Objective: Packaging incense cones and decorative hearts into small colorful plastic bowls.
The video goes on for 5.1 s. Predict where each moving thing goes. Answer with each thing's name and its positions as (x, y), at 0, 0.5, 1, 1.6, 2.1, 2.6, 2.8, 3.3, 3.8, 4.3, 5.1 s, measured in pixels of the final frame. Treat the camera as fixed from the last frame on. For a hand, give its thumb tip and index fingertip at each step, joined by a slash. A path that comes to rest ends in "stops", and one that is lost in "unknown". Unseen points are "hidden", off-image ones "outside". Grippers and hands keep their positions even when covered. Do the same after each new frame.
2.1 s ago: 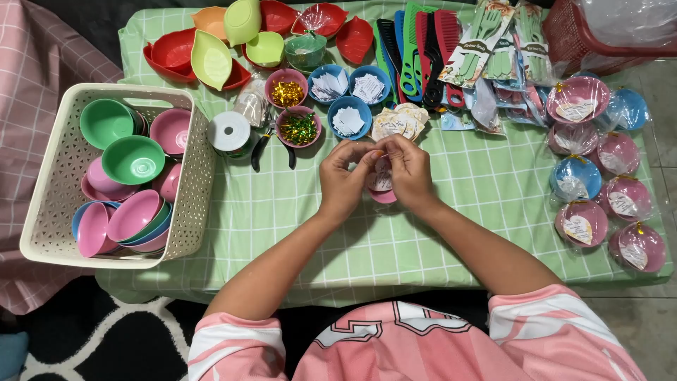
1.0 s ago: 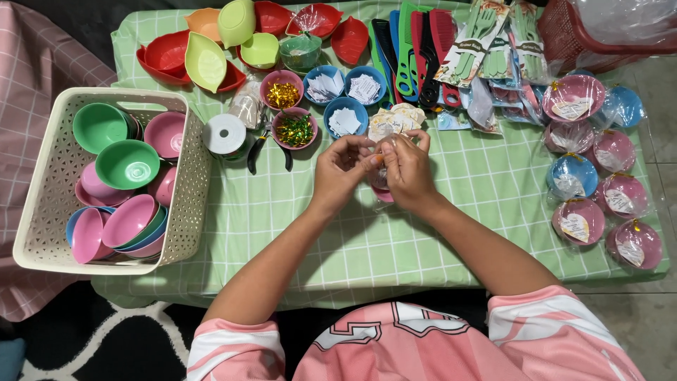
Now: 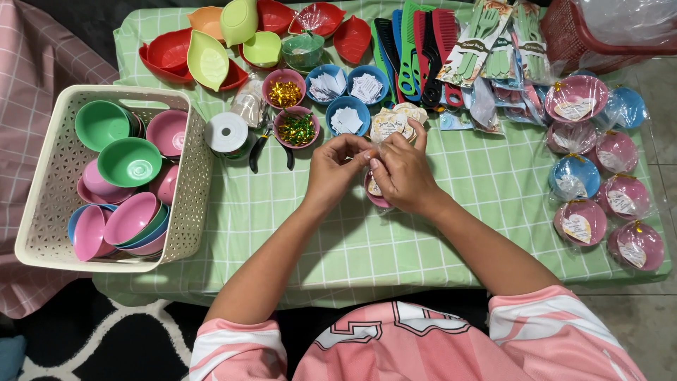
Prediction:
pink bowl in clear wrapper with heart tag: (379, 188) (375, 194) (382, 184) (383, 178) (380, 179) (386, 189) (377, 190) (261, 123) (252, 119) (246, 118) (327, 156)
left hand: (375, 151)/(371, 143) (365, 145)/(363, 145) (382, 154)/(369, 127) (386, 171)/(393, 159) (377, 156)/(379, 149) (385, 167)/(389, 153) (383, 165)/(383, 154) (241, 89)/(241, 85) (230, 89)/(226, 84) (220, 88)/(220, 86) (327, 125)/(327, 116)
right hand: (374, 158)/(374, 164) (361, 167)/(374, 169) (383, 153)/(378, 160) (386, 160)/(365, 135) (383, 148)/(386, 145) (383, 155)/(392, 138) (378, 155)/(389, 140) (346, 141)/(345, 135) (290, 119)/(299, 118) (293, 126)/(293, 124) (347, 127)/(345, 127)

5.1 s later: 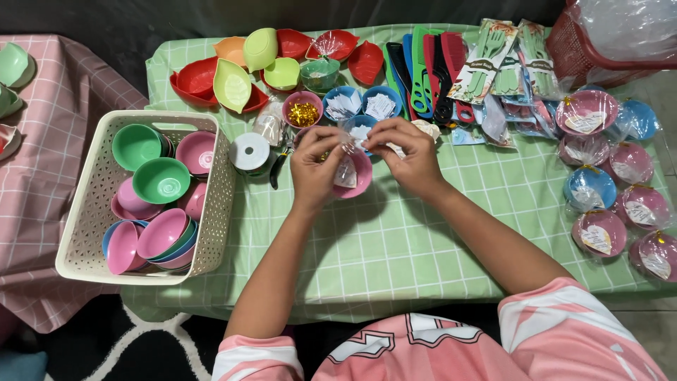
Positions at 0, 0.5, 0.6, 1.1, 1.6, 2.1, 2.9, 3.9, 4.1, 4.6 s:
pink bowl in clear wrapper with heart tag: (349, 174) (379, 189) (381, 188) (383, 189) (376, 198) (373, 201) (393, 185) (398, 194) stops
gold twist tie: (360, 141) (384, 163) (386, 161) hidden hidden hidden (395, 163) (393, 162) hidden hidden
left hand: (349, 145)/(349, 137) (377, 162)/(381, 153) (380, 163)/(383, 154) (391, 174)/(395, 169) (395, 190)/(403, 173) (394, 196)/(383, 128) (391, 167)/(390, 164) (388, 161)/(393, 163) (398, 171)/(403, 166) (388, 167)/(394, 158)
right hand: (368, 146)/(367, 146) (384, 166)/(388, 160) (387, 165)/(397, 149) (386, 175)/(391, 165) (383, 183)/(381, 179) (378, 194)/(382, 184) (392, 165)/(398, 160) (395, 164)/(401, 162) (401, 162)/(416, 153) (399, 152)/(400, 138)

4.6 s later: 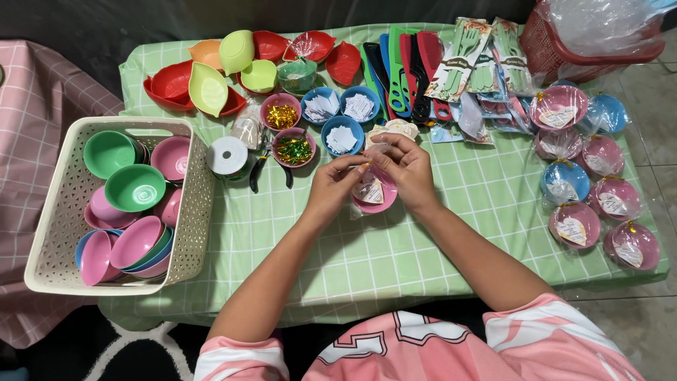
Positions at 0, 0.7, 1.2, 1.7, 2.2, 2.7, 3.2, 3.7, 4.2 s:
pink bowl in clear wrapper with heart tag: (373, 190) (365, 191) (360, 194) (366, 188) (363, 191) (367, 201) stops
left hand: (364, 168)/(369, 158) (360, 160)/(361, 155) (354, 156)/(352, 152) (358, 160)/(354, 152) (356, 158)/(351, 155) (353, 158)/(359, 155) (370, 167)/(362, 158) (372, 168)/(365, 168) (367, 169)/(362, 172)
right hand: (373, 153)/(375, 138) (367, 166)/(361, 149) (359, 166)/(354, 156) (361, 167)/(358, 154) (356, 169)/(360, 153) (357, 174)/(356, 159) (364, 165)/(364, 157) (375, 152)/(377, 161) (374, 152)/(372, 159)

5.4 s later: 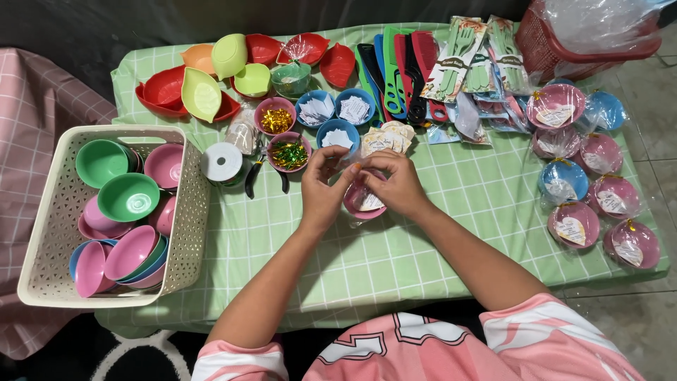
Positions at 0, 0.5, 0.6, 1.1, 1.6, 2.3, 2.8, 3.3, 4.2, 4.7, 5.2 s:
left hand: (361, 165)/(349, 150) (348, 163)/(346, 165) (348, 163)/(348, 164) (345, 155)/(346, 151) (355, 165)/(339, 144) (357, 164)/(347, 161) (355, 164)/(346, 162) (370, 175)/(367, 174) (368, 179)/(361, 184) (361, 165)/(361, 163) (354, 158)/(352, 155)
right hand: (354, 173)/(354, 169) (349, 182)/(353, 189) (351, 181)/(353, 188) (351, 179)/(353, 185) (356, 169)/(358, 175) (371, 153)/(367, 152) (360, 161)/(364, 144) (364, 159)/(366, 158) (371, 155)/(360, 144) (375, 148)/(378, 120) (363, 173)/(361, 143)

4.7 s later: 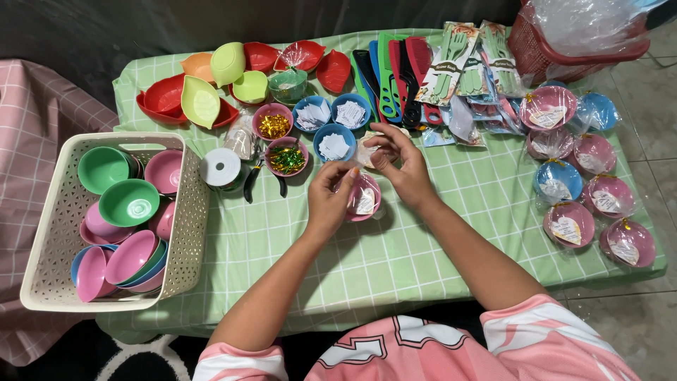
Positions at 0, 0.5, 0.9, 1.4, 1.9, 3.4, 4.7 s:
pink bowl in clear wrapper with heart tag: (361, 199) (359, 197) (381, 199) (439, 190) (619, 165) (581, 178) (581, 178)
clear plastic bag: hidden hidden hidden hidden hidden (652, 7) (367, 202)
left hand: (356, 169)/(356, 167) (348, 162)/(347, 159) (332, 153)/(336, 151) (355, 162)/(360, 164) (355, 166)/(359, 168) (354, 171)/(358, 174) (348, 168)/(335, 154)
right hand: (368, 152)/(371, 124) (358, 176)/(356, 148) (377, 178)/(368, 151) (409, 216)/(434, 159) (585, 175)/(626, 134) outside (377, 163)/(373, 157)

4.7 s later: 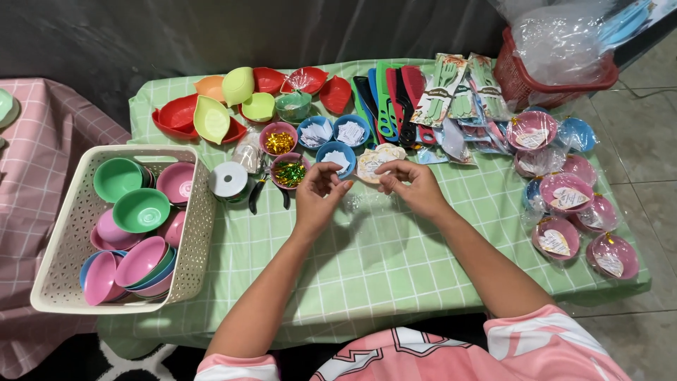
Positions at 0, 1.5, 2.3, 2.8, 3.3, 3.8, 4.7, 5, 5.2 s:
green plastic bowl: (141, 210) (317, 177) (362, 163) (370, 175) (377, 185) (344, 181) (364, 193) stops
clear plastic bag: (370, 215) (384, 228) (378, 225) (390, 217) (396, 226) (354, 224) (374, 232) stops
paper heart tag: hidden hidden hidden hidden hidden hidden (378, 170) (380, 178) (367, 184)
left hand: (352, 182)/(340, 169) (306, 176)/(310, 152) (351, 169)/(346, 144) (360, 178)/(355, 157) (364, 187)/(362, 165) (328, 177)/(331, 159) (351, 193)/(353, 171) (353, 191)/(356, 169) (357, 193)/(358, 170)
right hand: (379, 178)/(376, 173) (378, 184)/(380, 183) (379, 179)/(382, 182) (385, 177)/(385, 145) (388, 174)/(388, 166) (393, 159)/(397, 156) (386, 169)/(397, 170) (382, 175)/(391, 177) (374, 177)/(382, 177)

